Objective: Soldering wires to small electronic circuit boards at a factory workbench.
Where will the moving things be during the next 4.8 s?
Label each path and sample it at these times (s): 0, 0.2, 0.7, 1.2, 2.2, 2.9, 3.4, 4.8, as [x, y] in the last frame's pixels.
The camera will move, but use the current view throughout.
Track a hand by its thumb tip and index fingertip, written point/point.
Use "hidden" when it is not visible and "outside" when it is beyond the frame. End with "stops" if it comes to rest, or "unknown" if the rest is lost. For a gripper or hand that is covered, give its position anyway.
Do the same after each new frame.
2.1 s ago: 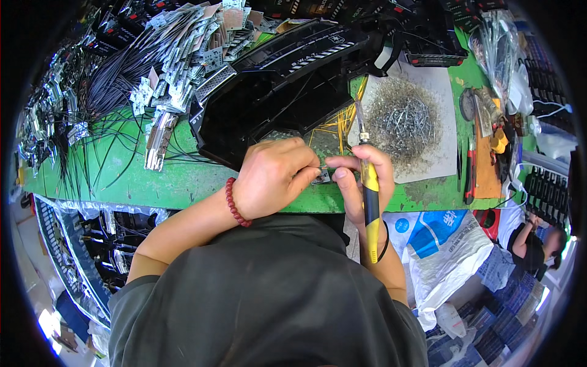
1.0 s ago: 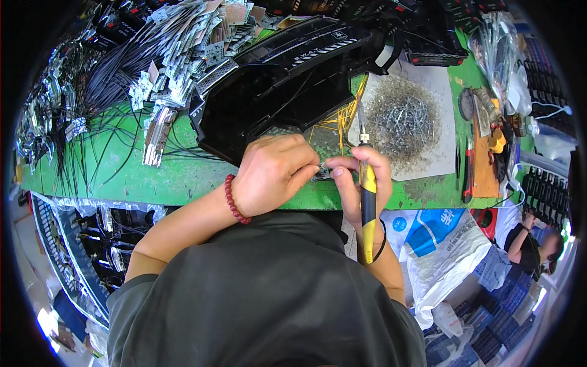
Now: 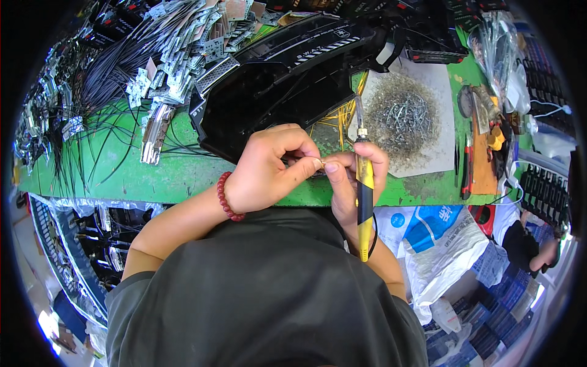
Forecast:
yellow and black soldering iron: [364, 182] [374, 188] [359, 181] [348, 185] [436, 200] [449, 200] [449, 194] [391, 192]
black wire: hidden hidden [290, 95] [292, 99] [303, 108] [300, 102] [300, 103] [307, 114]
right hand: [329, 167]/[353, 147] [340, 166]/[367, 153] [330, 165]/[344, 145] [328, 178]/[335, 155] [444, 201]/[431, 170] [446, 185]/[446, 181] [444, 175]/[443, 175] [377, 183]/[378, 176]

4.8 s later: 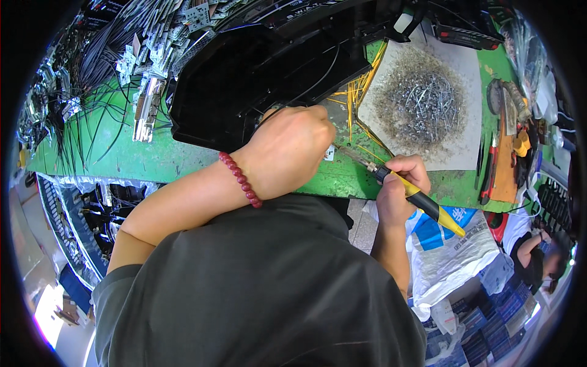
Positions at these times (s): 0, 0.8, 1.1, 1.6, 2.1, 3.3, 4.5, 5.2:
yellow and black soldering iron: [404, 187] [405, 187] [405, 188] [404, 190] [402, 190] [351, 171] [385, 208] [386, 191]
right hand: [389, 175]/[391, 167] [393, 177]/[396, 168] [391, 178]/[394, 169] [388, 178]/[392, 171] [385, 177]/[389, 171] [336, 161]/[336, 145] [365, 193]/[377, 185] [366, 185]/[386, 161]

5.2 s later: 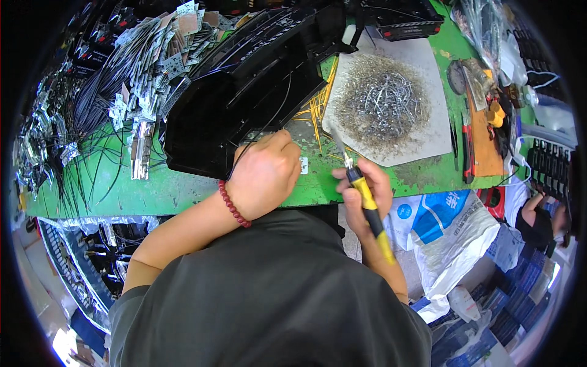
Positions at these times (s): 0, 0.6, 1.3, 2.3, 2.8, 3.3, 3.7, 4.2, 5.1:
yellow and black soldering iron: [361, 190] [344, 178] [326, 181] [372, 201] [384, 197] [384, 194] [379, 192] [370, 184] [360, 183]
black wire: [280, 108] [264, 105] [263, 113] [272, 109] [272, 110] [271, 111] [270, 112] [274, 110] [281, 106]
right hand: [342, 188]/[356, 163] [315, 166]/[326, 148] [309, 176]/[309, 154] [353, 191]/[357, 185] [372, 189]/[373, 180] [372, 186]/[374, 175] [369, 183]/[370, 172] [352, 175]/[359, 164] [336, 170]/[344, 157]

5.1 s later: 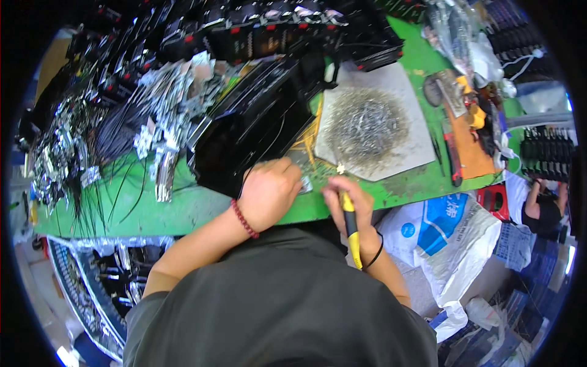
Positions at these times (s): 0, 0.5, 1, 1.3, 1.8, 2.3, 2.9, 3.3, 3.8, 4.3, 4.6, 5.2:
yellow and black soldering iron: [347, 200] [332, 194] [322, 198] [319, 199] [322, 194] [346, 198] [350, 199] [347, 199] [358, 202] [425, 188] [422, 184] [415, 194]
left hand: [298, 184]/[292, 182] [292, 190]/[289, 182] [295, 207]/[304, 191] [277, 194]/[284, 166] [286, 200]/[306, 183] [292, 191]/[291, 188] [308, 197]/[303, 206] [307, 202]/[303, 208] [297, 201]/[296, 197] [293, 191]/[293, 189] stops
right hand: [326, 192]/[330, 180] [311, 186]/[315, 170] [310, 192]/[307, 177] [308, 187]/[304, 182] [311, 190]/[307, 177] [311, 200]/[331, 177] [313, 207]/[327, 190] [313, 208]/[323, 188] [331, 199]/[346, 179] [415, 176]/[415, 168] [411, 172]/[411, 167] [405, 187]/[405, 180]

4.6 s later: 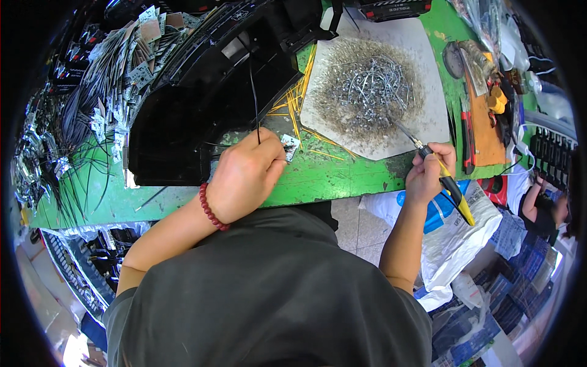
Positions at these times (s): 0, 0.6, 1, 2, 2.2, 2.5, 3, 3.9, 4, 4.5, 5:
yellow and black soldering iron: [438, 169] [429, 182] [372, 195] [364, 195] [362, 194] [367, 197] [366, 197] [360, 191] [358, 193] [314, 173] [355, 176]
black plastic toy car body: [216, 90] [216, 90] [216, 90] [216, 90] [216, 90] [216, 90] [216, 90] [216, 90] [216, 90] [216, 90] [204, 73]
small circuit board with wires: [289, 147] [289, 147] [289, 147] [289, 147] [289, 147] [289, 147] [289, 147] [289, 147] [289, 147] [282, 158] [268, 163]
black wire: [256, 106] [253, 105] [253, 105] [262, 101] [263, 100] [262, 101] [263, 102] [259, 100] [259, 100] [218, 117] hidden
right hand: [427, 152]/[428, 145] [419, 170]/[420, 161] [360, 192]/[365, 177] [342, 187]/[349, 177] [338, 186]/[347, 176] [349, 189]/[355, 179] [345, 190]/[352, 178] [340, 184]/[349, 157] [334, 182]/[341, 161] [297, 167]/[287, 158] [285, 161]/[336, 129]

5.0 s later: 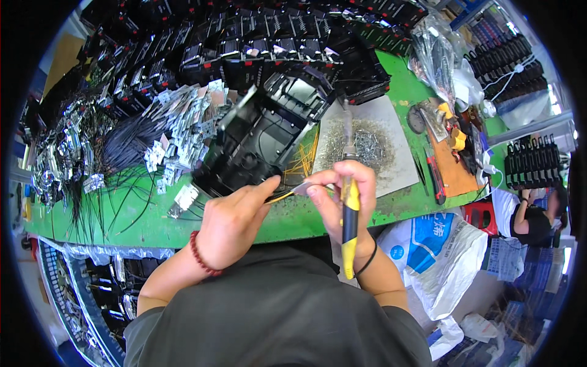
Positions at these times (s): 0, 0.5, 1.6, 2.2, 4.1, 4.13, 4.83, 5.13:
yellow and black soldering iron: [349, 193] [407, 215] [344, 219] [315, 192] [319, 212] [315, 211] [332, 206] [320, 205]
black plastic toy car body: [261, 138] [291, 163] [97, 269] outside hidden hidden hidden hidden
small circuit board with wires: [304, 188] [382, 193] hidden hidden hidden hidden hidden hidden
small circuit board with black lead: hidden hidden hidden hidden [198, 200] [216, 210] [301, 207] [289, 203]
left hand: [264, 207]/[275, 184] [296, 139]/[315, 138] [73, 290]/[79, 294] outside [188, 195]/[185, 191] [204, 208]/[203, 203] [233, 220]/[233, 213] [219, 209]/[219, 200]
right hand: [310, 191]/[338, 167] [385, 197]/[413, 189] [317, 192]/[323, 172] [278, 178]/[282, 162] [297, 208]/[305, 188] [292, 212]/[300, 190] [304, 209]/[309, 193] [303, 202]/[304, 186]

